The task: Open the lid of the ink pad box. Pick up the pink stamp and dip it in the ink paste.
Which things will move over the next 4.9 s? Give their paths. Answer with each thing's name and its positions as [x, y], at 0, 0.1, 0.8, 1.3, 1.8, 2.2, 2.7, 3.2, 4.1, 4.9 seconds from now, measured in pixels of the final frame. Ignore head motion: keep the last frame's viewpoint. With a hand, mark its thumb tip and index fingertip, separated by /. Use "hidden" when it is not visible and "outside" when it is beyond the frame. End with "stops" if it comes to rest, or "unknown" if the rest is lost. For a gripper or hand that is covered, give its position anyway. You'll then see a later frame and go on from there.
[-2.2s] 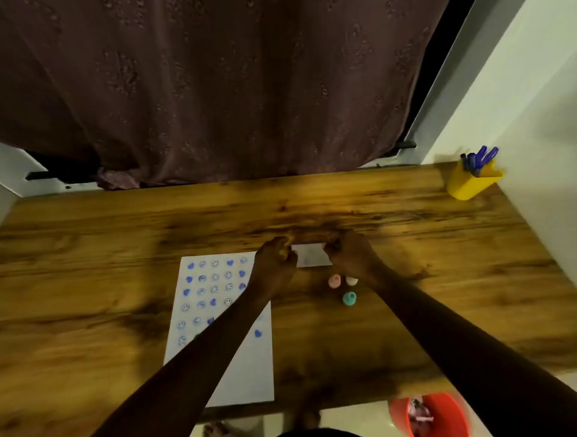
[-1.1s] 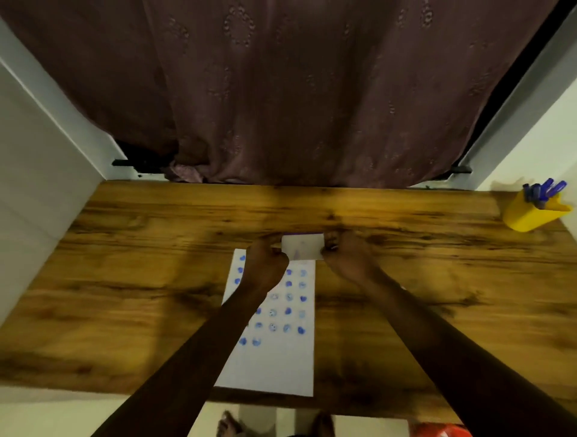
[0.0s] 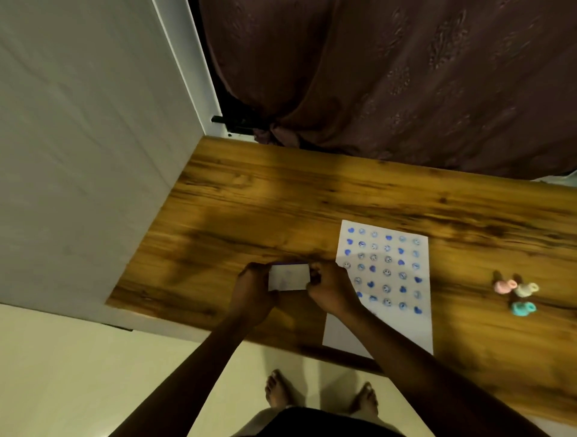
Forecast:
ink pad box with white lid: [289, 278] [289, 278] [291, 275] [290, 273] [289, 266] [289, 266] [292, 269] [285, 262] stops
pink stamp: [505, 287] [505, 287] [505, 287] [505, 287] [505, 287] [505, 287] [505, 287] [505, 287] [504, 286] [435, 261]
left hand: [277, 287]/[276, 268] [276, 289]/[276, 267] [274, 278]/[270, 280] [272, 257]/[280, 256] [275, 243]/[279, 238] [278, 246]/[278, 240] [294, 244]/[295, 238] [390, 266]/[392, 259] [476, 295]/[472, 286] [434, 264]/[440, 250]
right hand: [307, 283]/[307, 267] [307, 285]/[308, 267] [303, 281]/[308, 263] [309, 281]/[310, 271] [305, 284]/[311, 275] [305, 284]/[310, 276] [315, 270]/[319, 258] [415, 264]/[417, 253] [518, 287]/[512, 285] [456, 251]/[441, 264]

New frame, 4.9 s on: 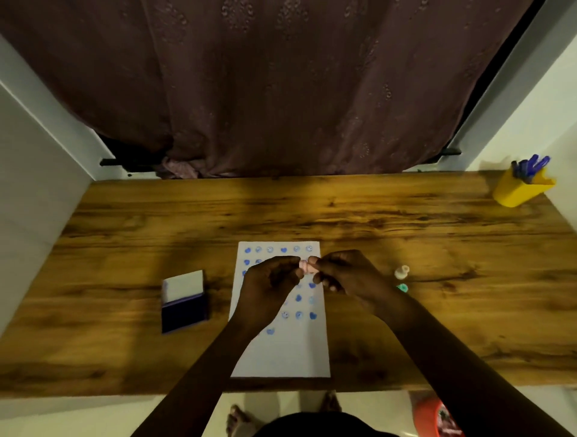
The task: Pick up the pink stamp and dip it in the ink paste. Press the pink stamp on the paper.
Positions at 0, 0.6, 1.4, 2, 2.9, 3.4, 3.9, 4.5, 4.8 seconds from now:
pink stamp: [308, 267] [241, 269] [194, 305] [193, 306] [261, 304] [289, 325] [286, 329] [295, 315] [296, 311]
pink stamp cap: [301, 267] [213, 274] [134, 297] [130, 295] [198, 302] [219, 305] [223, 305] [248, 309] [277, 311]
left hand: [302, 272]/[303, 258] [212, 280]/[215, 272] [133, 303]/[136, 293] [134, 298]/[134, 290] [202, 307]/[198, 299] [222, 309]/[219, 301] [225, 309]/[224, 302] [247, 314]/[250, 301] [278, 315]/[282, 298]
right hand: [308, 257]/[308, 269] [235, 275]/[237, 262] [192, 312]/[192, 296] [191, 317]/[191, 298] [251, 305]/[259, 305] [283, 324]/[288, 328] [280, 340]/[287, 322] [286, 316]/[296, 319] [294, 313]/[295, 306]

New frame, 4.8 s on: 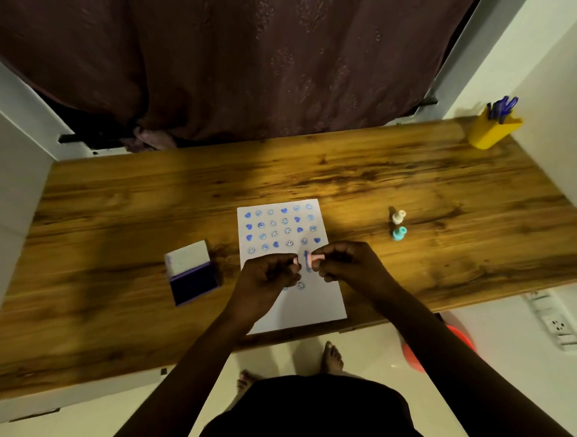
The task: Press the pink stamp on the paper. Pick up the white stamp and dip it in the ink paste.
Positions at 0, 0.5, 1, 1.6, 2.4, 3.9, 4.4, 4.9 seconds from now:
pink stamp: [314, 259] [335, 256] [364, 256] [384, 263] stops
white stamp: [398, 217] [398, 217] [398, 217] [398, 217] [395, 216] [246, 252] [192, 276] [179, 283]
pink stamp cap: [296, 262] [328, 256] [360, 256] hidden hidden hidden hidden hidden
white stamp cap: hidden hidden hidden hidden hidden [212, 268] [144, 300] [122, 315]
left hand: [296, 267]/[300, 248] [325, 259]/[333, 242] [360, 263]/[367, 243] [360, 254]/[363, 245] [356, 250]/[365, 238] [209, 270]/[206, 261] [141, 301]/[147, 298] [118, 316]/[125, 311]
right hand: [313, 261]/[311, 256] [335, 259]/[330, 251] [366, 253]/[365, 258] [381, 264]/[383, 259] [394, 209]/[404, 209] [244, 257]/[240, 243] [188, 279]/[191, 270] [174, 286]/[176, 276]

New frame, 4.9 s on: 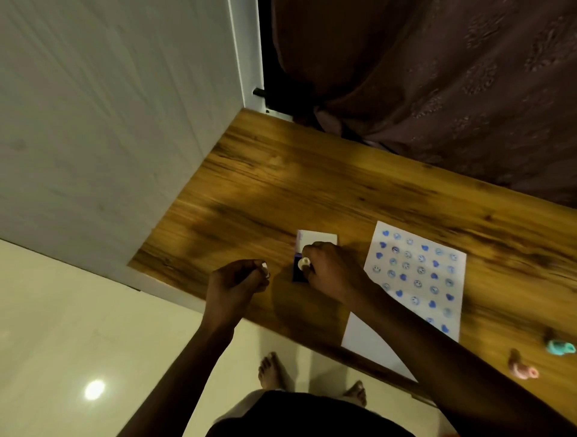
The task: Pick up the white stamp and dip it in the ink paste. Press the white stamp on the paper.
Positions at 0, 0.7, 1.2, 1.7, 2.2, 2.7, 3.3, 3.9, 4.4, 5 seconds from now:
white stamp: [305, 263] [301, 264] [323, 249] [436, 309] [439, 339] [435, 339] [435, 337] [494, 343] [542, 372] outside
white stamp cap: [265, 268] [274, 260] [298, 265] [366, 292] [380, 302] [378, 303] [390, 301] [493, 340] [539, 370] hidden
left hand: [262, 268]/[268, 267] [273, 262]/[278, 261] [296, 267]/[302, 262] [363, 292]/[371, 292] [375, 303]/[381, 298] [375, 302]/[378, 296] [388, 300]/[391, 293] [482, 337]/[513, 335] [526, 360]/[560, 356] [545, 376]/[550, 360]
right hand: [303, 265]/[307, 256] [305, 273]/[306, 264] [319, 253]/[323, 249] [431, 310]/[437, 319] [439, 337]/[442, 343] [431, 336]/[436, 337] [430, 334]/[441, 334] [497, 353]/[497, 341] [548, 378]/[542, 364] outside

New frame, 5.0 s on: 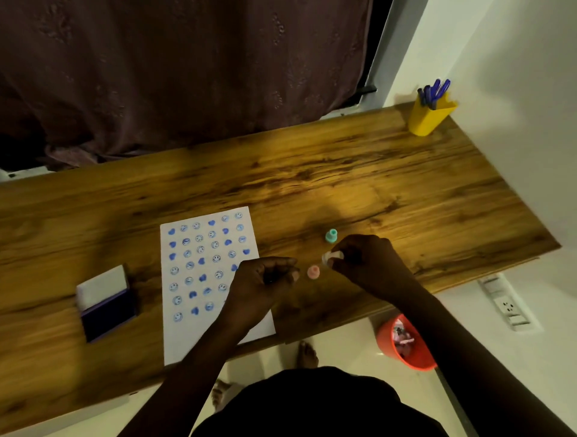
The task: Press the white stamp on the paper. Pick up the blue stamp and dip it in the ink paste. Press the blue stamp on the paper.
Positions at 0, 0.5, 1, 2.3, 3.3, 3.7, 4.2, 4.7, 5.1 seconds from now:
blue stamp: [332, 235] [332, 235] [331, 234] [194, 266] [105, 319] [106, 322] [99, 309] [183, 281] [255, 284]
blue stamp cap: hidden hidden hidden [164, 282] [15, 366] [22, 353] [35, 340] [126, 308] [179, 295]
left hand: [295, 275]/[297, 260] [290, 272]/[292, 263] [286, 271]/[288, 261] [161, 287]/[163, 276] [9, 372]/[16, 360] [20, 359]/[25, 348] [34, 347]/[39, 335] [130, 313]/[126, 306] [179, 300]/[176, 288]
right hand: [328, 257]/[336, 261] [331, 268]/[332, 261] [328, 231]/[340, 222] [190, 274]/[184, 258] [87, 327]/[90, 309] [98, 329]/[96, 316] [83, 319]/[91, 307] [166, 286]/[173, 285] [244, 287]/[253, 288]

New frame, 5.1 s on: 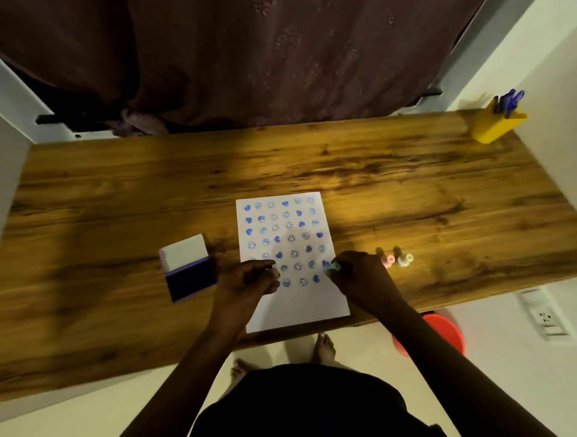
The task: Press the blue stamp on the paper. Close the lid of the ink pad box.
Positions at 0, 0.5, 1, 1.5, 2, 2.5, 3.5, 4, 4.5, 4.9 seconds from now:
blue stamp: [332, 267] [331, 275] [331, 274] [360, 258] [379, 275] [402, 287] [406, 277] stops
blue stamp cap: [274, 268] [275, 266] [283, 262] [330, 265] [366, 273] [390, 286] hidden hidden hidden hidden
left hand: [275, 272]/[271, 260] [275, 269]/[273, 258] [286, 267]/[283, 254] [328, 271]/[331, 250] [359, 278]/[374, 259] [393, 292]/[397, 272] [373, 283]/[378, 267] [338, 265]/[340, 250] [223, 269]/[223, 261] [155, 281]/[152, 274]
right hand: [329, 267]/[335, 270] [325, 276]/[329, 270] [326, 276]/[333, 272] [362, 258]/[358, 255] [379, 279]/[371, 269] [402, 289]/[391, 276] [403, 278]/[405, 272] [392, 247]/[392, 249] [270, 232]/[270, 231] [209, 248]/[214, 247]

